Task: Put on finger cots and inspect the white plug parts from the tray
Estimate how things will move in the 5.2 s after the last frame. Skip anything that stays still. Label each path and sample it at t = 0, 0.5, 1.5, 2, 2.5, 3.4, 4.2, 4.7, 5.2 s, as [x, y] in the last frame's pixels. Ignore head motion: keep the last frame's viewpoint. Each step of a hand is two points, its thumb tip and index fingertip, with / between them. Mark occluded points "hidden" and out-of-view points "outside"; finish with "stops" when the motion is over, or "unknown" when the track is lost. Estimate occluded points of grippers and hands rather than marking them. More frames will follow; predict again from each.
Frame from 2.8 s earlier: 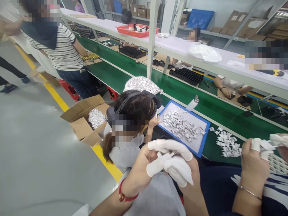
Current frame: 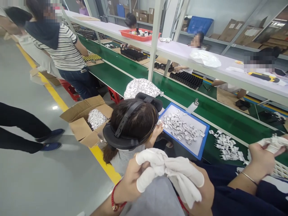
white plug part: [160, 169] [175, 163] hidden hidden hidden hidden hidden hidden hidden
white wiping cloth: [183, 181] [189, 156] [186, 130] [185, 124] [190, 114] [195, 103] stops
left hand: [154, 169]/[165, 168] [173, 164]/[175, 155] [163, 155]/[171, 154] [159, 117]/[160, 116] [152, 123]/[156, 119] [152, 120]/[156, 119] [150, 127]/[154, 124] [153, 124]/[156, 120] [152, 123]/[157, 117]
right hand: [181, 180]/[188, 169] [182, 148]/[184, 147] unknown

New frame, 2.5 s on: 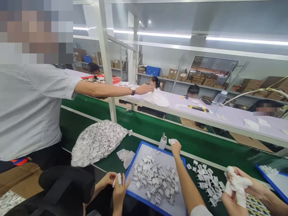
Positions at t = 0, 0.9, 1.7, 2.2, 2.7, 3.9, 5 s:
white wiping cloth: [163, 161] [167, 138] [166, 138] [167, 138] [166, 138] [167, 128] outside
left hand: [122, 186]/[129, 177] [121, 185]/[126, 180] [121, 195]/[127, 186] [124, 189]/[128, 179] [121, 188]/[127, 174] [122, 176]/[124, 173] unknown

